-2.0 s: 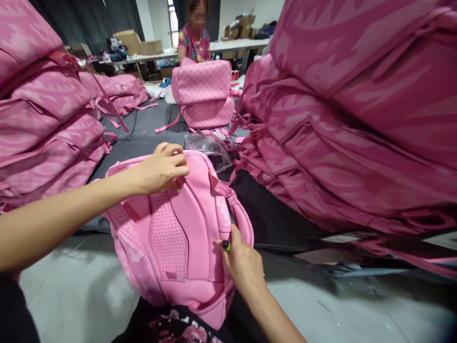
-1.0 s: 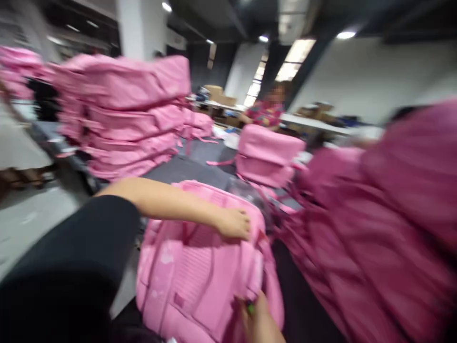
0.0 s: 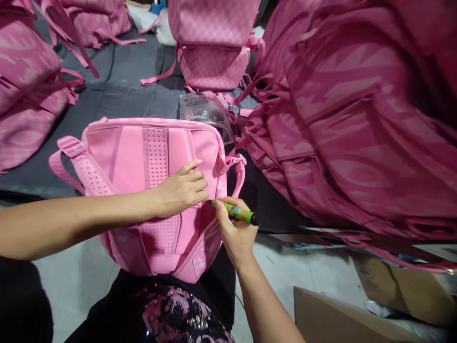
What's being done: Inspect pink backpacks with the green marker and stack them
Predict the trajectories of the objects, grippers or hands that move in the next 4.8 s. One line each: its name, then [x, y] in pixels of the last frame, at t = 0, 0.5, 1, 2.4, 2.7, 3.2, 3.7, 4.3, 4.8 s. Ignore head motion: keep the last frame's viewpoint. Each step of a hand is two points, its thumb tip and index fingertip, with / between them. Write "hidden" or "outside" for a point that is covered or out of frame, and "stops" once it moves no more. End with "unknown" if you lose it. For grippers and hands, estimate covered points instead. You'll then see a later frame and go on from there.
pink backpack: [159, 195] [160, 193] [161, 194] [178, 252] [188, 247] [191, 243] [190, 234] [197, 228] [196, 223]
green marker: [234, 212] [232, 209] [234, 207] [191, 231] [203, 228] [224, 200] [207, 181] [213, 183] [226, 191]
left hand: [204, 193]/[198, 196] [203, 192]/[198, 195] [203, 192]/[197, 196] [177, 190]/[187, 143] [186, 191]/[204, 145] [189, 193]/[213, 153] [188, 193]/[210, 153] [189, 181]/[209, 159] [187, 180]/[208, 157]
right hand: [216, 200]/[216, 202] [217, 199]/[216, 200] [216, 200]/[216, 201] [181, 225]/[175, 216] [194, 223]/[188, 216] [209, 204]/[210, 188] [200, 188]/[203, 165] [200, 192]/[210, 168] [207, 200]/[220, 174]

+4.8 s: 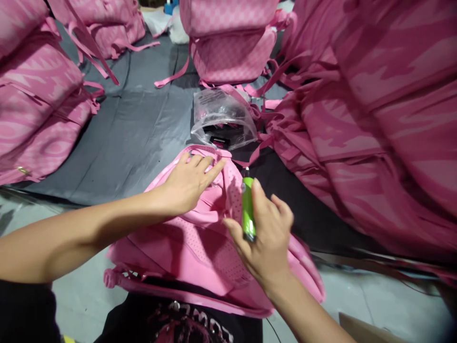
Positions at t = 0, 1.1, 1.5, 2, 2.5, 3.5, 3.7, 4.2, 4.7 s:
pink backpack: [211, 238] [202, 243] [203, 242] [207, 253] [213, 267] [213, 257] [215, 254] [213, 247] [201, 243]
green marker: [248, 205] [212, 218] [214, 219] [213, 230] [199, 240] [183, 239] [182, 232] [174, 221] [158, 218]
left hand: [201, 188]/[224, 161] [196, 186]/[212, 157] [196, 186]/[212, 157] [183, 209]/[209, 161] [167, 203]/[200, 167] [150, 200]/[176, 158] [146, 199]/[175, 157] [145, 194]/[174, 157] [146, 190]/[172, 159]
right hand: [223, 214]/[240, 183] [204, 215]/[199, 207] [205, 215]/[200, 207] [200, 224]/[190, 228] [185, 243]/[174, 242] [175, 241]/[164, 240] [173, 234]/[163, 231] [162, 221]/[161, 215] [150, 217]/[148, 205]

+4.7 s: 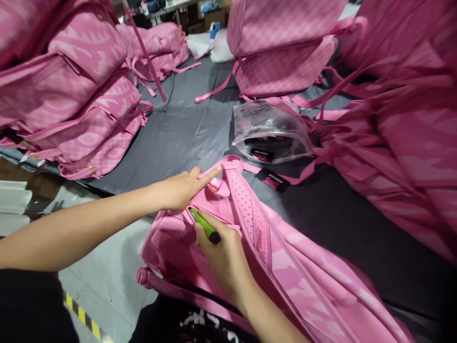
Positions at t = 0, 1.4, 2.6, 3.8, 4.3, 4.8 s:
pink backpack: [250, 262] [244, 258] [234, 263] [224, 270] [199, 234] [187, 225]
green marker: [205, 226] [208, 223] hidden [256, 194] hidden hidden
black and pink tag: [272, 180] [272, 180] [270, 183] [230, 194] hidden hidden
left hand: [190, 197]/[219, 170] [186, 194]/[216, 170] [191, 206]/[216, 169] [197, 199]/[202, 165] [187, 227]/[177, 188] [185, 231]/[176, 188]
right hand: [198, 224]/[194, 212] [193, 218]/[191, 210] [266, 191]/[277, 180] [234, 190]/[252, 202] [217, 212]/[212, 219] [205, 206]/[198, 201]

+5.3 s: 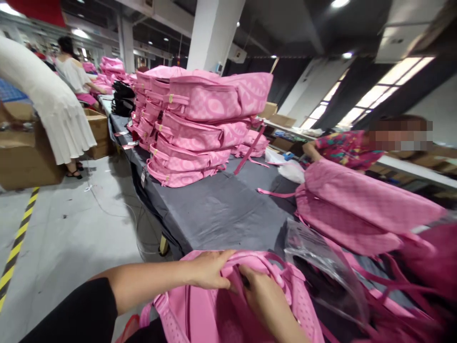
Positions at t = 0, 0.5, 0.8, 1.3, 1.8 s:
pink backpack: [232, 300] outside outside outside outside
green marker: hidden [253, 273] [244, 268] [281, 300] hidden
left hand: [236, 295]/[239, 251] [228, 281]/[238, 253] [229, 278]/[236, 251] [232, 278]/[235, 252] [232, 282]/[231, 256]
right hand: [245, 279]/[238, 280] [248, 277]/[240, 277] [244, 269]/[238, 269] [233, 276]/[237, 274] outside/[283, 342]

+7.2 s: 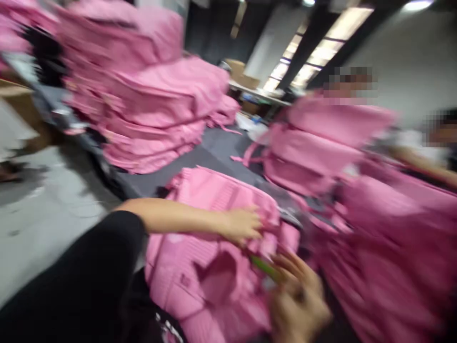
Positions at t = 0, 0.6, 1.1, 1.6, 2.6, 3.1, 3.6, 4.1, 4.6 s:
green marker: [271, 272] [277, 276] [271, 265] [277, 258] [268, 259] [256, 250] [242, 241] [241, 256] [253, 232]
pink backpack: [214, 257] [212, 234] [218, 230] [217, 225] [223, 237] [217, 224] [208, 238] [209, 260] [219, 248]
left hand: [245, 247]/[252, 244] [248, 240]/[242, 235] [250, 235]/[243, 236] [250, 236]/[243, 237] [242, 229]/[240, 229] [243, 244]/[238, 230] [227, 203]/[232, 203] [225, 212]/[263, 205] [235, 213]/[261, 207]
right hand: [234, 222]/[235, 215] [269, 257]/[259, 262] [261, 247]/[255, 253] [265, 241]/[263, 257] [251, 238]/[250, 245] unknown

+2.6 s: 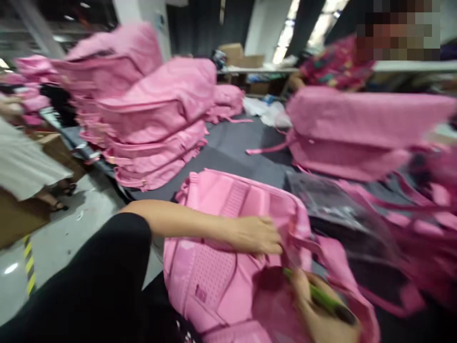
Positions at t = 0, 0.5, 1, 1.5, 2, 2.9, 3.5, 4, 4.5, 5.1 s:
green marker: [321, 298] [296, 287] [269, 276] [271, 303] [287, 254] [282, 245] [282, 260] [276, 260] [270, 257] hidden
pink backpack: [246, 262] [225, 257] [222, 271] [229, 300] [241, 280] [243, 279] [246, 278] [244, 271] [240, 267] [240, 278]
left hand: [270, 250]/[269, 249] [264, 297]/[256, 267] [237, 223]/[246, 219] [243, 229]/[293, 216] [257, 228]/[292, 216] [258, 227]/[292, 216] [260, 225]/[290, 215] [263, 220]/[291, 215] [264, 219]/[291, 214] [250, 220]/[292, 214]

